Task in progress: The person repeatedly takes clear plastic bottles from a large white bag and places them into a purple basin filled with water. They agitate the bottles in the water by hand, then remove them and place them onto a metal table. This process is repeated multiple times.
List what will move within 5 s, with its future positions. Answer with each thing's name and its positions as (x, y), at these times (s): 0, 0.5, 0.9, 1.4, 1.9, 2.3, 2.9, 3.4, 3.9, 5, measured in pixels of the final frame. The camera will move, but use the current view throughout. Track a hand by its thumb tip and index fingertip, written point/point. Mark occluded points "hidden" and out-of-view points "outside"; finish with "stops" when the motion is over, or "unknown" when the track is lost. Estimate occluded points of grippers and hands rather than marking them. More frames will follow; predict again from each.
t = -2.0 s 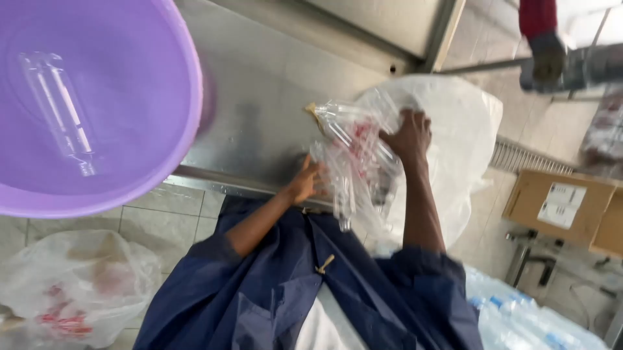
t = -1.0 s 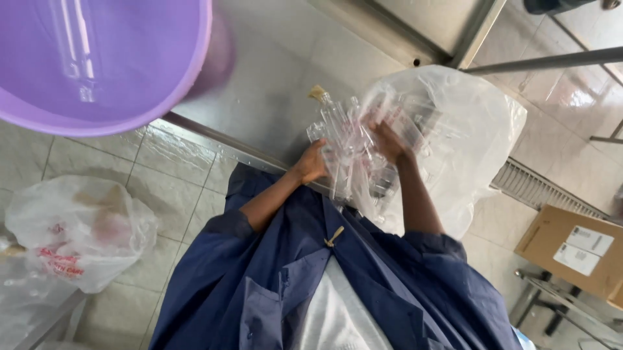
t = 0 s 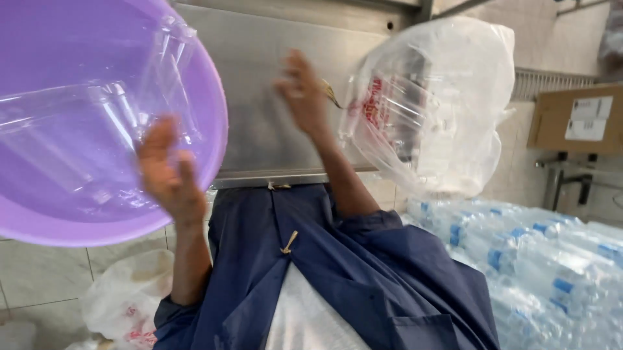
clear plastic bottle: (168, 116) (51, 116) stops
clear plastic bottle: (131, 126) (131, 126) (131, 126) outside (84, 105) (113, 90) outside (71, 108) outside outside
clear plastic bottle: (299, 51) (285, 34) (272, 59) (254, 94) (148, 109) (160, 103) (51, 54) (133, 78) (126, 97) (138, 78)
left hand: (182, 154)/(160, 125) (89, 118)/(77, 92) (137, 101)/(140, 75) (35, 81)/(33, 71) (110, 86)/(95, 80) (136, 94)/(111, 83) outside (67, 60)/(66, 65) outside/(12, 63) outside
right hand: (277, 81)/(293, 51) (292, 75)/(330, 38) (216, 36)/outside (232, 75)/(257, 33) (95, 80)/(126, 56) (130, 77)/(152, 56) (19, 73)/(8, 22) (80, 57)/(123, 45) (90, 51)/(91, 62) (88, 60)/(63, 76)

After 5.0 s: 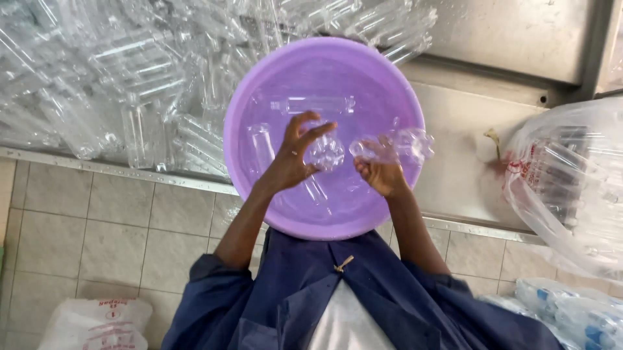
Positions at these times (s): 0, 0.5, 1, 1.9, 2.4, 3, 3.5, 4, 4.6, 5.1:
clear plastic bottle: (263, 151) (263, 151) (263, 151) (263, 151) (263, 151) (263, 151) (263, 151) (263, 151) (263, 151) (308, 130)
clear plastic bottle: (313, 190) (313, 190) (305, 157) (308, 153) (315, 179) (321, 132) (384, 124) (459, 234) hidden hidden
clear plastic bottle: (364, 219) (364, 219) (364, 219) (364, 219) (364, 219) (364, 219) (364, 219) (364, 219) (364, 219) (355, 196)
clear plastic bottle: (313, 104) (313, 104) (340, 120) (345, 123) (364, 108) (380, 99) (366, 159) (366, 158) hidden hidden
left hand: (327, 163)/(330, 119) (323, 153)/(309, 128) (330, 155)/(296, 127) (326, 139)/(292, 123) (312, 115)/(326, 123) (323, 96)/(283, 77) (331, 99)/(296, 45) (338, 121)/(320, 70) (285, 124)/(258, 92) (305, 151)/(308, 121)
right hand: (382, 134)/(362, 141) (332, 117)/(343, 85) (335, 137)/(354, 119) (333, 143)/(354, 122) (344, 130)/(375, 103) (353, 115)/(390, 83) (375, 139)/(340, 161) (377, 137)/(340, 155) (345, 194)/(355, 157) (321, 194)/(352, 163)

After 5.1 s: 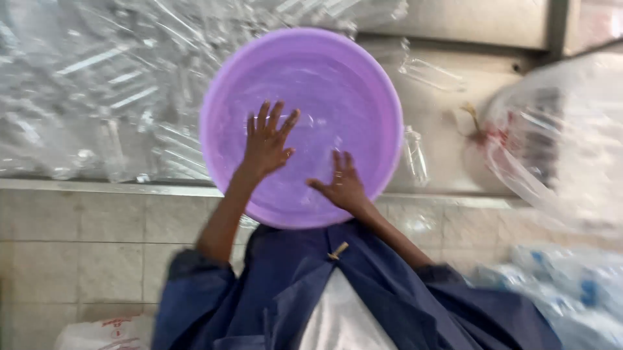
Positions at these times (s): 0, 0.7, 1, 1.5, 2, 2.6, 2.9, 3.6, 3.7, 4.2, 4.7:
purple plastic basin: (301, 127) (301, 127) (301, 127) (301, 127) (301, 127) (301, 127) (301, 127) (282, 138) (288, 133) (297, 134) (284, 130)
clear plastic bottle: (287, 122) (294, 121) (293, 117) (285, 112) (301, 150) (298, 126) hidden hidden hidden hidden hidden
clear plastic bottle: (336, 175) (330, 130) (325, 122) (325, 121) (341, 154) (346, 126) hidden hidden hidden hidden hidden
clear plastic bottle: (416, 156) (416, 156) (416, 156) (416, 156) (416, 156) (416, 156) (416, 156) (436, 101) (441, 103) hidden hidden
clear plastic bottle: (431, 75) (431, 75) (431, 75) (431, 75) (431, 75) (431, 75) (431, 75) (440, 88) (437, 93) hidden hidden
left hand: (287, 143)/(285, 112) (299, 139)/(275, 121) (301, 131)/(281, 125) (300, 144)/(273, 102) (278, 117)/(299, 130) (269, 88)/(293, 103) (187, 26)/(176, 17) (238, 192)/(221, 194) (241, 190)/(223, 193) (254, 192)/(233, 189) (248, 194)/(221, 191)
right hand: (309, 184)/(335, 149) (305, 130)/(332, 112) (307, 132)/(315, 122) (310, 135)/(318, 114) (335, 111)/(314, 136) (334, 86)/(318, 107) (359, 25)/outside (431, 116)/(434, 103) (425, 109)/(430, 97) outside (336, 8)/outside

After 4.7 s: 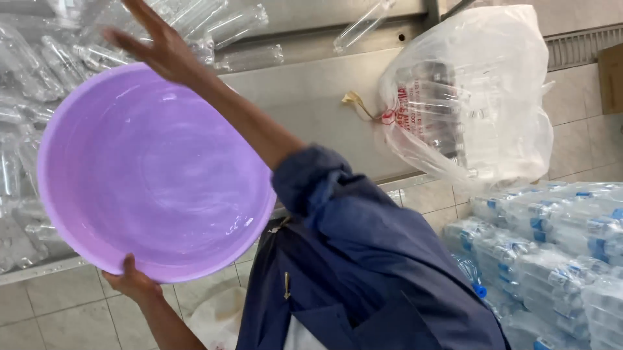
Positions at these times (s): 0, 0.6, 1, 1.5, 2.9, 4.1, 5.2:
purple plastic basin: (158, 172) (186, 178) (223, 177) (302, 147) (338, 128) stops
large white plastic bag: (469, 97) (469, 97) (469, 97) (469, 97) (474, 100) (494, 91) (494, 91)
clear plastic bottle: hidden hidden hidden hidden hidden (483, 91) (304, 108)
left hand: (133, 254)/(102, 258) (147, 248)/(122, 246) (173, 238)/(152, 237) (245, 205)/(222, 206) (439, 123)/(440, 79) (482, 100)/(472, 87) (325, 114)/(293, 121)
right hand: (118, 40)/outside (257, 139)/(260, 127) (292, 148)/(296, 138) (375, 139)/(375, 130) (481, 132)/(488, 153) (513, 112)/(503, 116) (336, 106)/(348, 97)

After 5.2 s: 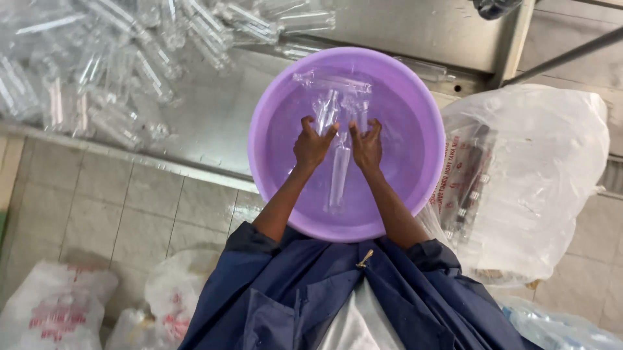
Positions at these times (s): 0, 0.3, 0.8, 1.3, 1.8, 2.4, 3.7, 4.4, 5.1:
clear plastic bottle: (326, 112) (337, 113) (366, 118) (340, 131) (339, 128) (338, 131) (338, 111) (340, 109) (332, 113)
clear plastic bottle: (358, 117) (374, 131) (387, 145) (363, 136) (362, 130) (365, 131) (368, 102) (392, 89) (390, 95)
left hand: (340, 124)/(314, 120) (337, 126)/(318, 122) (341, 141)/(338, 109) (343, 130)/(323, 112) (345, 131)/(324, 114) (345, 138)/(325, 123) (345, 129)/(319, 106) (316, 102)/(347, 122) (284, 101)/(320, 119)
right hand: (351, 120)/(370, 120) (351, 125)/(377, 118) (348, 161)/(382, 129) (349, 124)/(364, 122) (353, 118)/(373, 115) (357, 140)/(363, 126) (344, 121)/(374, 107) (387, 112)/(362, 117) (377, 102)/(342, 108)

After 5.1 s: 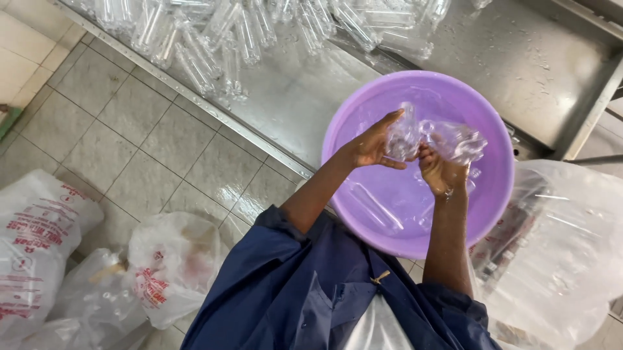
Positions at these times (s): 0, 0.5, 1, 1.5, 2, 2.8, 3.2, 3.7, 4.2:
clear plastic bottle: (402, 136) (316, 79) stops
clear plastic bottle: (454, 140) (401, 99) (350, 59) stops
clear plastic bottle: (375, 205) (375, 205) (375, 205) (388, 138) (393, 132) (442, 97) (422, 124) (392, 154) (412, 139)
clear plastic bottle: (452, 167) (452, 167) (452, 167) (410, 140) (414, 143) (473, 115) (440, 138) (410, 164) (456, 170)
left hand: (396, 107)/(411, 135) (285, 91)/(277, 81) (390, 190)/(367, 178) (396, 140)/(380, 127) (399, 142)/(380, 133) (441, 128)/(434, 86) (416, 143)/(410, 101) (401, 143)/(393, 137) (415, 112)/(426, 141)
right hand: (464, 139)/(428, 133) (343, 112)/(362, 97) (458, 146)/(496, 152) (403, 135)/(427, 129) (413, 135)/(426, 138) (448, 138)/(479, 119) (421, 155)/(421, 141) (418, 149)/(431, 151) (463, 159)/(424, 161)

